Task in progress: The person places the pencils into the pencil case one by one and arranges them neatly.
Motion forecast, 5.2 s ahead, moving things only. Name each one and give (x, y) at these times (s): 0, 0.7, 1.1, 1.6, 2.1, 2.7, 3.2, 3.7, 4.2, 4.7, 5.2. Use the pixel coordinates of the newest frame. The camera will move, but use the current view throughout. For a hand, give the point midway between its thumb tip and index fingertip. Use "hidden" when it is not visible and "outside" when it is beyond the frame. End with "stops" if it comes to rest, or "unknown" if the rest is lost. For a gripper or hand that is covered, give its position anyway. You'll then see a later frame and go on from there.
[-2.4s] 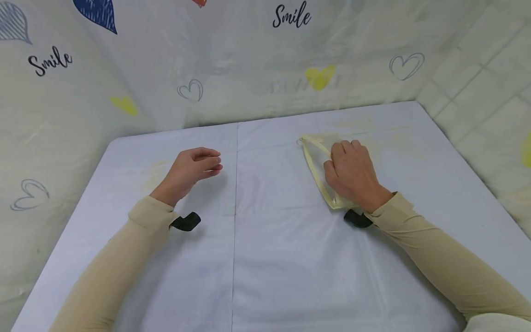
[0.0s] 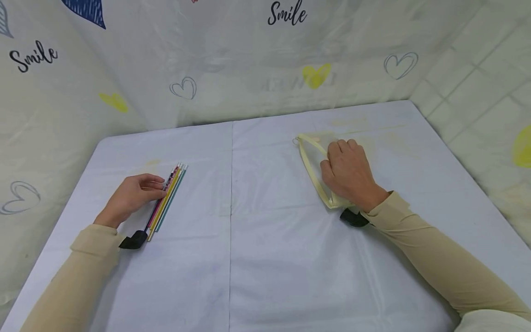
dark blue pencil: (160, 199) (163, 195) (162, 197) (160, 197) (157, 197) (170, 200) (201, 196) (225, 190) (247, 179) (266, 166) (279, 159)
left hand: (172, 189) (174, 190) (172, 191) (173, 189) (169, 188) (179, 184) (207, 180) (228, 174) (247, 162) (263, 151) (274, 146)

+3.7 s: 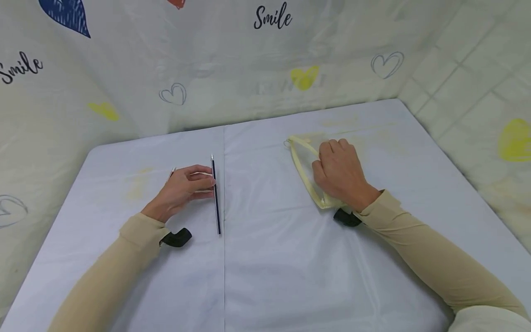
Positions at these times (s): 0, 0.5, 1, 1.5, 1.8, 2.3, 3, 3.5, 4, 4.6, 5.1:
dark blue pencil: (216, 195) (238, 182) (257, 169) (270, 162) (279, 163) (294, 166) (306, 168) (311, 170) (313, 165) (315, 162) (318, 159)
left hand: (219, 178) (238, 165) (254, 154) (264, 149) (272, 149) (288, 152) (302, 156) (309, 159) (312, 159) (294, 158) (272, 157)

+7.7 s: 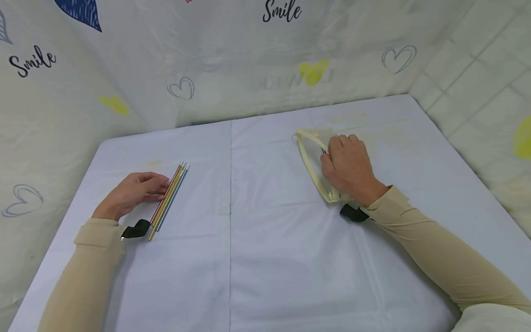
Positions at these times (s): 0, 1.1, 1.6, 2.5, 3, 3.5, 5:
red pencil: (166, 194) (166, 194) (168, 193) (180, 179) (200, 176) (224, 176) (281, 163)
left hand: (174, 181) (177, 187) (178, 189) (187, 171) (206, 170) (228, 171) (283, 159)

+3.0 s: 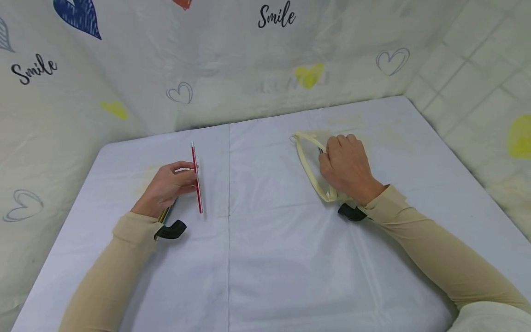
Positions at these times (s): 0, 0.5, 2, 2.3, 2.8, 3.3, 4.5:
red pencil: (197, 178) (220, 178) (276, 165) (285, 162) (302, 163) (308, 164) (317, 152)
left hand: (204, 172) (226, 173) (279, 161) (289, 158) (304, 159) (313, 162) (324, 165)

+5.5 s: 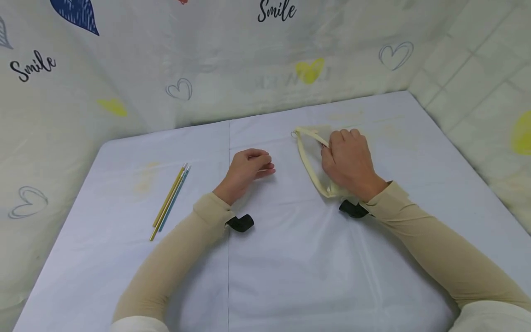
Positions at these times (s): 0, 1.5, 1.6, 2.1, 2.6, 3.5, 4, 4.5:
left hand: (277, 157) (174, 170) (174, 172) (176, 179) (182, 188) (181, 191) stops

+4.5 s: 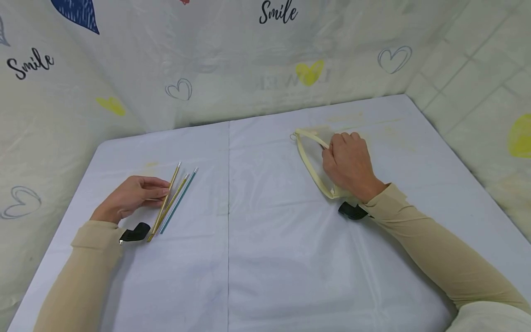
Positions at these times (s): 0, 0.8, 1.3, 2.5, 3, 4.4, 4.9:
yellow pencil: (165, 200) (195, 195) (214, 188) (270, 168) (284, 162) (310, 164) (312, 166)
left hand: (176, 191) (203, 186) (220, 181) (273, 162) (286, 155) (310, 158) (314, 160)

